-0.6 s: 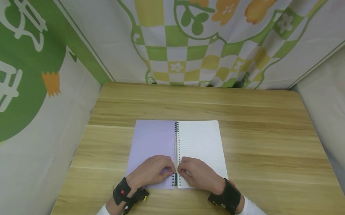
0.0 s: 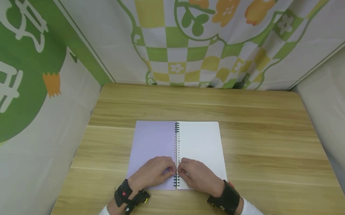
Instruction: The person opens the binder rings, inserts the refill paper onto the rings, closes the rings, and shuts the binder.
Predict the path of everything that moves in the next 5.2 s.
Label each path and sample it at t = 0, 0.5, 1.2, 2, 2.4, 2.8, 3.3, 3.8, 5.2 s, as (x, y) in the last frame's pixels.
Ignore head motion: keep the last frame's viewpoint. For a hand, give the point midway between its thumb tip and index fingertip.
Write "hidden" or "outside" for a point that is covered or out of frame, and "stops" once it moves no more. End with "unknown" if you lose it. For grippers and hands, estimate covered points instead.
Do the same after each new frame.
purple ring binder notebook: (177, 154) (177, 154) (178, 155) (177, 155) (177, 154) (177, 154) (177, 153) (179, 149) (179, 147)
left hand: (171, 172) (172, 172) (172, 182) (171, 186) (171, 185) (171, 184) (155, 158) (133, 144) (130, 160)
right hand: (175, 173) (174, 171) (174, 181) (175, 183) (174, 182) (175, 182) (174, 179) (175, 174) (177, 169)

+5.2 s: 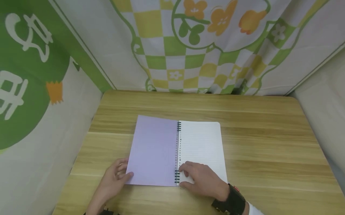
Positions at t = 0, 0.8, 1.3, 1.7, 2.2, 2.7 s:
purple ring binder notebook: (178, 152) (196, 154) (198, 152) (200, 153) stops
left hand: (129, 165) (179, 170) (184, 168) (176, 159) (179, 157) (180, 158)
right hand: (176, 174) (184, 121) (194, 123) (208, 128) (215, 135) (215, 139)

